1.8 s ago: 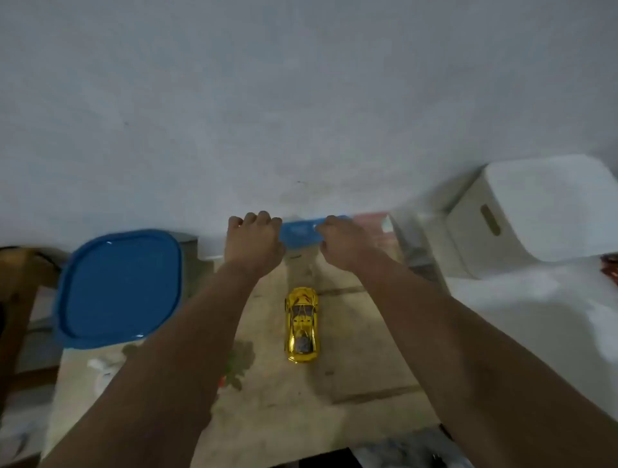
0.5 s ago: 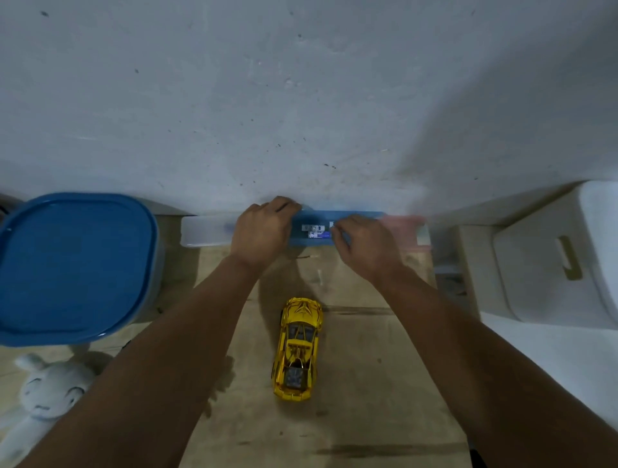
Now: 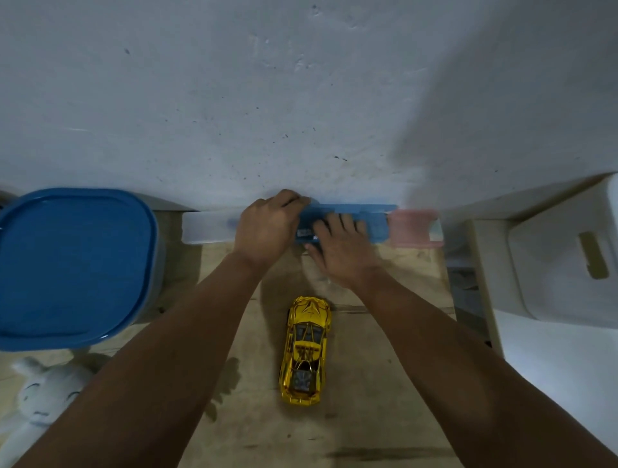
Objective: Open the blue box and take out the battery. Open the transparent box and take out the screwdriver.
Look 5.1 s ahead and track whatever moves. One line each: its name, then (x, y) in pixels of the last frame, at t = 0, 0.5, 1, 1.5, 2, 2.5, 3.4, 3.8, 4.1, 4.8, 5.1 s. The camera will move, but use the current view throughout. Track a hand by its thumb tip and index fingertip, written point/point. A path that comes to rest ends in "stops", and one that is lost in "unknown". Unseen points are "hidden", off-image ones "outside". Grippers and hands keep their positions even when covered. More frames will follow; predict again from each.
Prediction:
transparent plastic box: (214, 227) (214, 227) (214, 227) (214, 227) (230, 223) (230, 226) (220, 222) (225, 219) (233, 217) (236, 211) (238, 214)
bunch of white and blue batteries: (307, 234) (322, 237) (330, 260) (349, 265) stops
left hand: (288, 214)/(302, 198) (291, 214)/(302, 200) (290, 233)/(300, 213) (290, 244)/(298, 227) (255, 248)/(261, 216) (219, 251)/(185, 219) (207, 243)/(185, 208) (214, 232)/(168, 206) (211, 234)/(178, 203) stops
right hand: (310, 244)/(323, 229) (308, 238)/(326, 235) (332, 266)/(336, 251) (346, 257)/(345, 237) (342, 242)/(339, 237) (239, 245)/(223, 224) (228, 238)/(224, 214) (243, 209)/(251, 208) (244, 229)/(244, 223) (245, 233)/(246, 224) (251, 230)/(248, 218)

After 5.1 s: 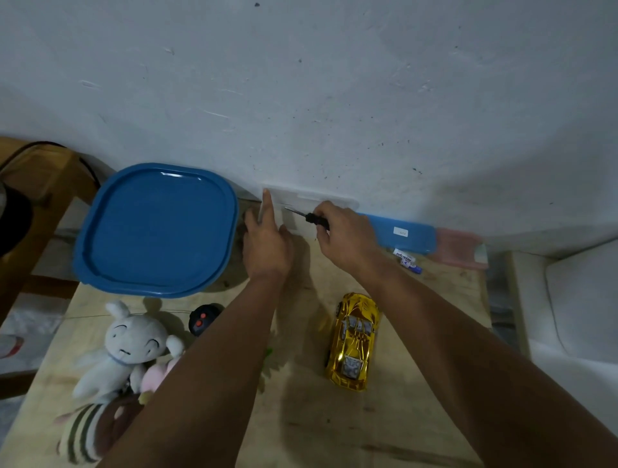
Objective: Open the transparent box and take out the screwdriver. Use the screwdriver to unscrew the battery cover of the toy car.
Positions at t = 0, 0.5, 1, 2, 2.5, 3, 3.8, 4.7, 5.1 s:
gold toy car: (353, 341) (353, 341) (357, 342) (313, 376) (253, 433) outside (348, 355) (319, 309) (307, 314)
black-handled screwdriver: (314, 219) (333, 233) (412, 310) (433, 389) outside outside (429, 334) (434, 313) (447, 333)
left hand: (281, 227)/(262, 191) (285, 233)/(261, 197) (382, 316)/(347, 272) (321, 354)/(354, 371) (267, 400)/(297, 391) outside (349, 339)/(355, 327) (310, 288)/(332, 301) (294, 262)/(347, 291)
right hand: (319, 225)/(318, 214) (338, 239)/(331, 223) (411, 321)/(408, 307) (390, 375)/(385, 352) outside/(279, 389) outside/(320, 463) (419, 346)/(417, 333) (425, 314)/(421, 308) (416, 317)/(394, 294)

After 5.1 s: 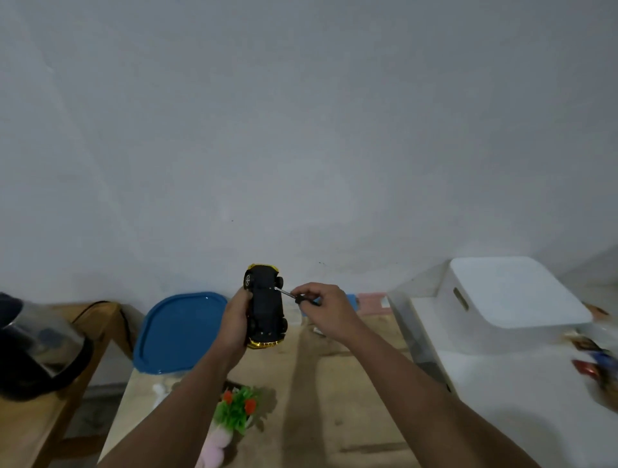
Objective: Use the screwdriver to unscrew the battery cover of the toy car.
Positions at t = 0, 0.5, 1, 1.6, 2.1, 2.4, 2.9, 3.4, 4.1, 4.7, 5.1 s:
gold toy car: (264, 306) (248, 307) (248, 300) (254, 300) (246, 298) (242, 299) (246, 305) (257, 309) stops
black-handled screwdriver: (301, 297) (278, 305) (272, 304) (277, 303) (278, 303) (271, 295) (271, 301) (271, 303) (276, 298) (268, 298) (266, 294)
left hand: (257, 290)/(275, 298) (241, 292)/(261, 287) (234, 294)/(250, 276) (241, 291)/(260, 277) (239, 298)/(249, 267) (233, 296)/(246, 272) (238, 301)/(253, 276) (249, 305)/(262, 288) (247, 303)/(263, 285) (247, 300)/(262, 283) (244, 294)/(262, 283)
right hand: (301, 303)/(289, 295) (285, 309)/(273, 297) (286, 308)/(272, 295) (291, 308)/(278, 293) (290, 302)/(275, 290) (276, 293)/(278, 283) (278, 297)/(292, 299) (287, 290)/(300, 311) (287, 297)/(306, 305) (283, 281)/(303, 294) (282, 286)/(307, 290)

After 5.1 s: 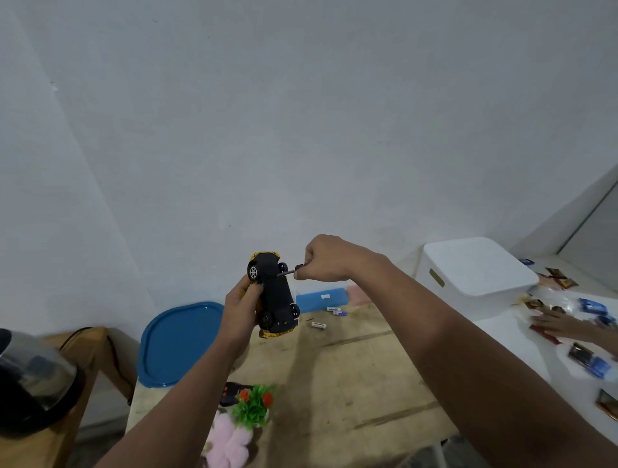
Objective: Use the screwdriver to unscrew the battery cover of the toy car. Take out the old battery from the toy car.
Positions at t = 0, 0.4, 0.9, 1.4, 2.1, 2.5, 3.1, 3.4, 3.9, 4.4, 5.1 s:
gold toy car: (273, 294) (272, 297) (280, 302) (304, 301) (310, 308) (318, 311) (309, 322) (288, 334) (284, 354) (289, 341) (282, 330)
black-handled screwdriver: (295, 271) (294, 272) (333, 270) (350, 343) stops
black battery cover: (277, 291) (277, 291) (277, 291) (277, 291) (277, 291) (343, 272) (332, 281) (337, 306) (328, 359) (323, 368) (323, 368)
blue AA battery: hidden hidden hidden hidden hidden hidden hidden (304, 303) (304, 303) (304, 303) (285, 320)
left hand: (259, 286)/(275, 273) (262, 283)/(280, 282) (271, 293)/(285, 291) (293, 294)/(306, 294) (300, 300)/(312, 301) (310, 302)/(323, 301) (302, 310)/(314, 315) (282, 327)/(294, 326) (276, 348)/(287, 345) (281, 335)/(292, 332) (275, 315)/(276, 305)
right hand: (296, 272)/(317, 273) (295, 268)/(318, 272) (337, 275)/(339, 283) (356, 349)/(357, 347) (347, 321)/(344, 314) (322, 301)/(316, 294) (321, 295)/(317, 294) (339, 312)/(334, 311) (334, 355)/(330, 360) (337, 329)/(330, 328) (286, 321)/(288, 326)

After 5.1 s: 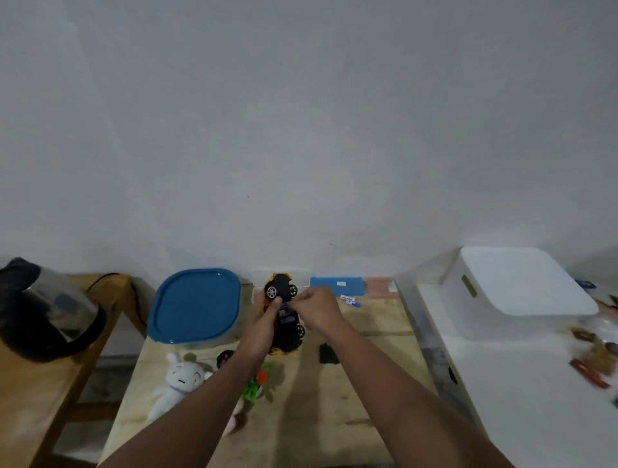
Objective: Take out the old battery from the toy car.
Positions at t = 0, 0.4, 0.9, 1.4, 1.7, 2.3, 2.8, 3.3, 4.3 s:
gold toy car: (284, 314) (277, 309) (273, 311) (268, 315) (267, 321) (264, 333) (264, 334) (267, 334) (261, 316)
blue AA battery: (287, 314) (287, 314) (287, 314) (287, 314) (287, 314) (267, 326) (271, 325) (273, 319) hidden
blue AA battery: (287, 319) (287, 319) (287, 319) (287, 319) (287, 319) (287, 319) (287, 319) (287, 319) (264, 324)
left hand: (279, 297)/(283, 287) (276, 294)/(277, 277) (269, 295)/(273, 283) (253, 298)/(275, 308) (254, 303)/(276, 314) (261, 311)/(275, 328) (265, 310)/(277, 328) (269, 307)/(282, 324) (260, 299)/(265, 297)
right hand: (291, 305)/(292, 310) (285, 297)/(282, 305) (289, 299)/(290, 300) (298, 312)/(293, 314) (276, 314)/(260, 312) (275, 333)/(267, 331) (278, 322)/(261, 309) (271, 324)/(276, 316) (270, 321)/(270, 324)

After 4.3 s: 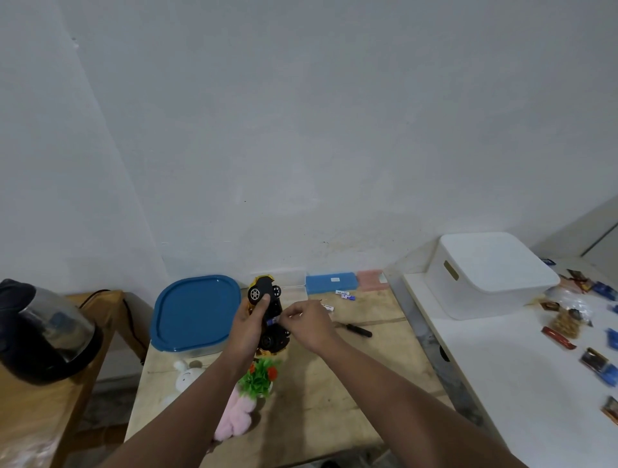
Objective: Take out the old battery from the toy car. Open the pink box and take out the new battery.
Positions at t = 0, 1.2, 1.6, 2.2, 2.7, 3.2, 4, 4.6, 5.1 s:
gold toy car: (267, 315) (303, 328) (304, 350) (295, 355) (283, 341) stops
blue AA battery: hidden (366, 337) (378, 335) (377, 323) hidden hidden hidden hidden hidden
blue AA battery: hidden (366, 326) (384, 329) (379, 320) hidden hidden hidden hidden hidden
blue AA battery: (273, 320) (357, 305) (376, 311) (380, 300) hidden hidden hidden hidden hidden
left hand: (268, 296)/(272, 295) (301, 306)/(294, 311) (303, 324)/(300, 337) (302, 337)/(280, 328) (341, 308)/(328, 289) (367, 287)/(361, 278) (364, 290)/(359, 278) (368, 290)/(359, 278) (367, 282)/(361, 274)
right hand: (280, 317)/(279, 320) (351, 307)/(346, 308) (373, 321)/(364, 314) (365, 304)/(359, 308) (380, 289)/(387, 299) (378, 285)/(376, 274) (379, 285)/(380, 281) (379, 284)/(374, 284) (377, 278)/(376, 272)

